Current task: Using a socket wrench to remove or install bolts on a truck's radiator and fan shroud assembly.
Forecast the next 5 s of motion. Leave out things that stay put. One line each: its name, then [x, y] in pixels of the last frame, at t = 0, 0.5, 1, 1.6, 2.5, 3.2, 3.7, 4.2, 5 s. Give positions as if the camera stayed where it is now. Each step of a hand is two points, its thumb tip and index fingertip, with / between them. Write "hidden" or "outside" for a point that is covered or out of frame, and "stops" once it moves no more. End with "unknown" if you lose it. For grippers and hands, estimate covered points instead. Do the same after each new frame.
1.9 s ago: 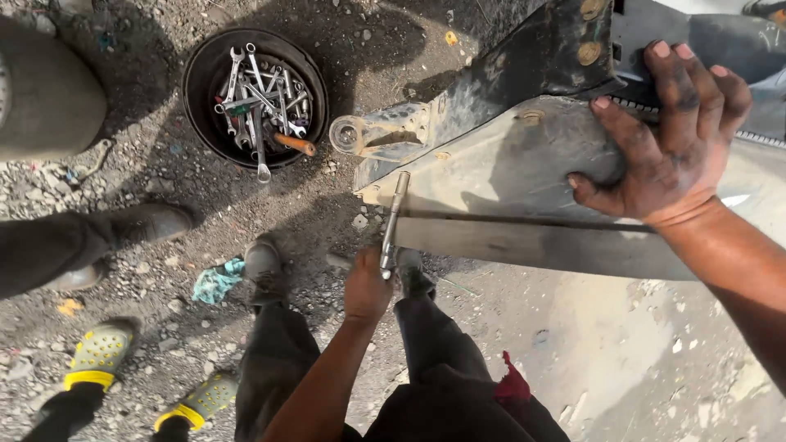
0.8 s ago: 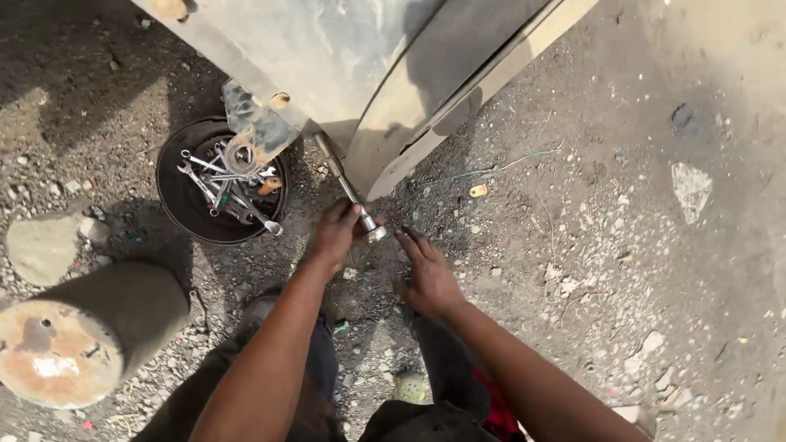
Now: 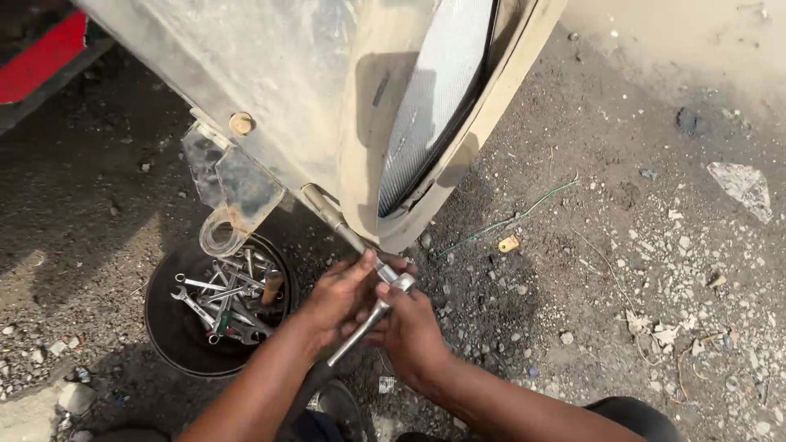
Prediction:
ratchet socket wrench with extension: [384, 271] [380, 287] [386, 285] [373, 291] [383, 294] [386, 300] [389, 305] [388, 308] [395, 299]
left hand: [369, 253]/[396, 267] [368, 264]/[386, 274] [366, 266]/[396, 273] [360, 261]/[382, 280] [362, 264]/[380, 269] [376, 270]/[384, 290] [368, 272]/[386, 284] [378, 271]/[388, 289] [378, 279]/[399, 283]
right hand: [381, 290]/[375, 283] [386, 317]/[386, 289] [371, 315]/[375, 288] [360, 322]/[361, 297] [374, 312]/[388, 303] [370, 322]/[383, 317] [370, 329]/[375, 314] [373, 326]/[377, 320] [385, 318]/[398, 307]

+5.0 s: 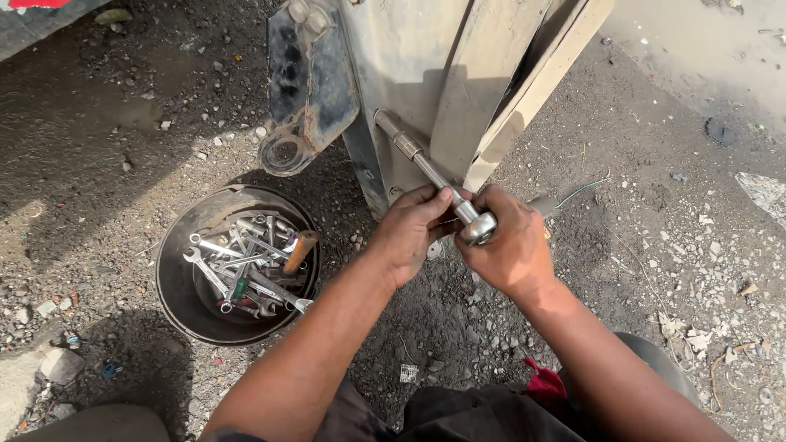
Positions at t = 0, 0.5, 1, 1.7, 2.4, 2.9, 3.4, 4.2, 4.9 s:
ratchet socket wrench with extension: [464, 211] [470, 207] [467, 209] [466, 209] [444, 238] [466, 275] [464, 261] [475, 259] [468, 266]
left hand: [448, 190]/[465, 201] [455, 182]/[471, 196] [451, 177]/[459, 192] [450, 174]/[459, 195] [426, 188]/[433, 206] [443, 246]/[447, 258] [440, 234]/[449, 242] [450, 232]/[463, 237] [443, 236]/[451, 237]
right hand: [454, 227]/[470, 216] [450, 232]/[462, 221] [453, 231]/[470, 224] [472, 227]/[478, 214] [424, 263]/[449, 250] [457, 300]/[465, 289] [465, 281]/[473, 270] [467, 273]/[470, 263] [478, 270]/[480, 262]

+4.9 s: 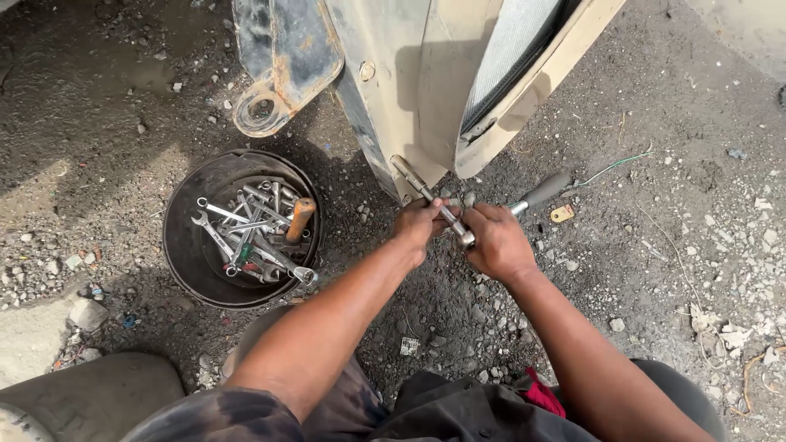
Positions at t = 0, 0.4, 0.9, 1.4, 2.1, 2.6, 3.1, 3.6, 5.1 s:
ratchet socket wrench with extension: [459, 230] [460, 215] [457, 218] [463, 218] [461, 210] [469, 212] [452, 219] [454, 213] [473, 235]
left hand: [437, 197]/[446, 199] [436, 190]/[447, 195] [432, 189]/[445, 192] [437, 191]/[448, 194] [435, 185]/[444, 192] [433, 188]/[447, 194] [429, 185]/[442, 188] [430, 179]/[439, 189] [451, 205]/[454, 207]
right hand: [467, 234]/[469, 226] [453, 233]/[457, 228] [452, 237]/[459, 235] [458, 235]/[464, 231] [465, 223]/[466, 222] [456, 238]/[464, 228] [441, 248]/[453, 232] [439, 231]/[446, 226] [463, 249]/[475, 237]

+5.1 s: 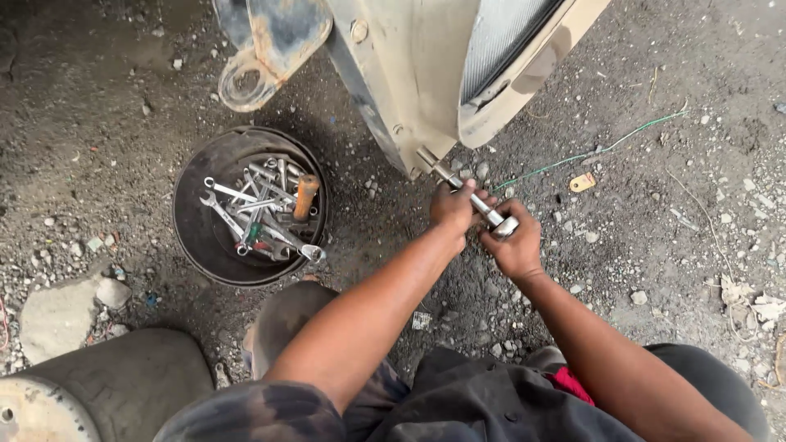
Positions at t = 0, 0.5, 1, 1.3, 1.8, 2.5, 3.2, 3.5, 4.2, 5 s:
ratchet socket wrench with extension: [491, 216] [485, 224] [488, 223] [481, 227] [482, 223] [479, 220] [487, 227] [492, 227] [488, 228] [473, 212]
left hand: [468, 184]/[471, 186] [468, 211]/[467, 211] [467, 211]/[460, 207] [459, 207]/[463, 210] [466, 203]/[470, 206] stops
right hand: [480, 232]/[493, 219] [477, 230]/[479, 231] [478, 234]/[484, 229] [475, 236]/[486, 226] [497, 215]/[481, 223] [462, 262]/[456, 244] [454, 275]/[448, 266] [518, 180]/[520, 188] [509, 187]/[489, 208] [483, 216]/[482, 219]

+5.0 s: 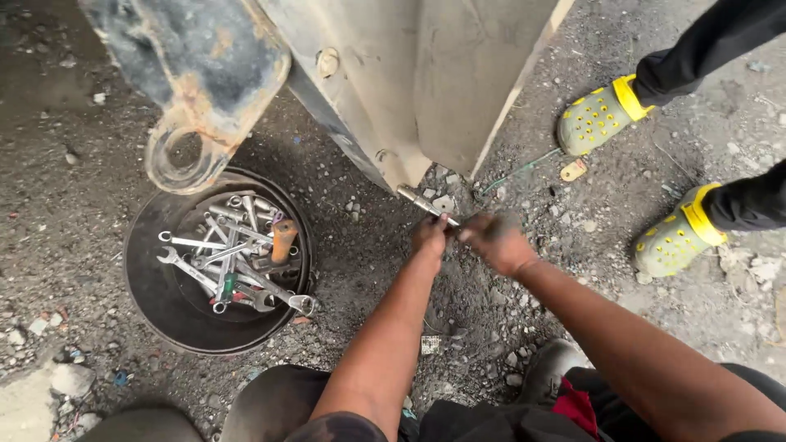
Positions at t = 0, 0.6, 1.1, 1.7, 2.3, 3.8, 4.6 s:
ratchet socket wrench with extension: [454, 223] [474, 229] [463, 219] [459, 223] [467, 223] [464, 234] [467, 242]
left hand: [446, 217]/[452, 220] [445, 222]/[451, 227] [420, 249]/[417, 247] [449, 347]/[415, 327] [403, 320]/[381, 308] [388, 288]/[353, 289] [394, 289]/[359, 288]
right hand: [467, 231]/[466, 232] [473, 210]/[461, 220] [469, 225]/[461, 213] [466, 232]/[454, 222] [469, 226]/[460, 228] [468, 246]/[464, 247] [468, 229]/[463, 230]

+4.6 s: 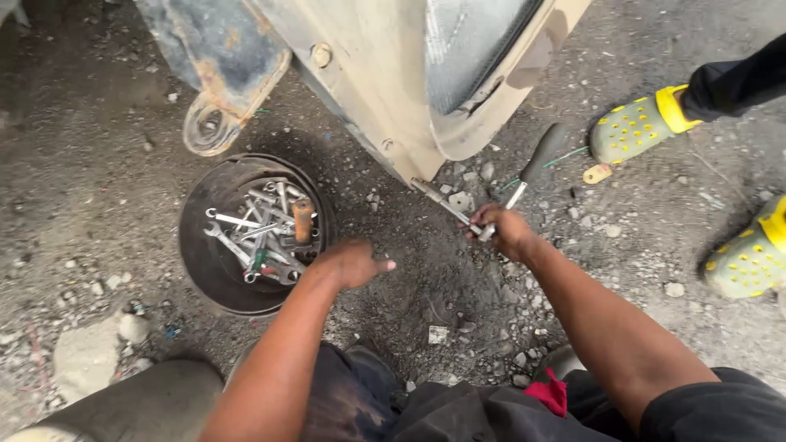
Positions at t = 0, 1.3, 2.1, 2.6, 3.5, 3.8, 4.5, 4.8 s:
ratchet socket wrench with extension: [478, 230] [472, 219] [461, 220] [465, 221] [481, 223] [464, 223] [481, 224] [480, 223]
left hand: [393, 263]/[365, 261] [394, 262]/[363, 261] [396, 263]/[369, 257] [393, 262]/[366, 259] [390, 263]/[362, 268] [390, 259]/[361, 260] [390, 262]/[359, 266] [389, 259]/[362, 278]
right hand: [480, 217]/[475, 218] [471, 236]/[466, 236] [468, 233]/[465, 234] [464, 240]/[461, 240] [483, 216]/[477, 218] [463, 244]/[460, 244] [484, 212]/[481, 213] [482, 213]/[473, 214]

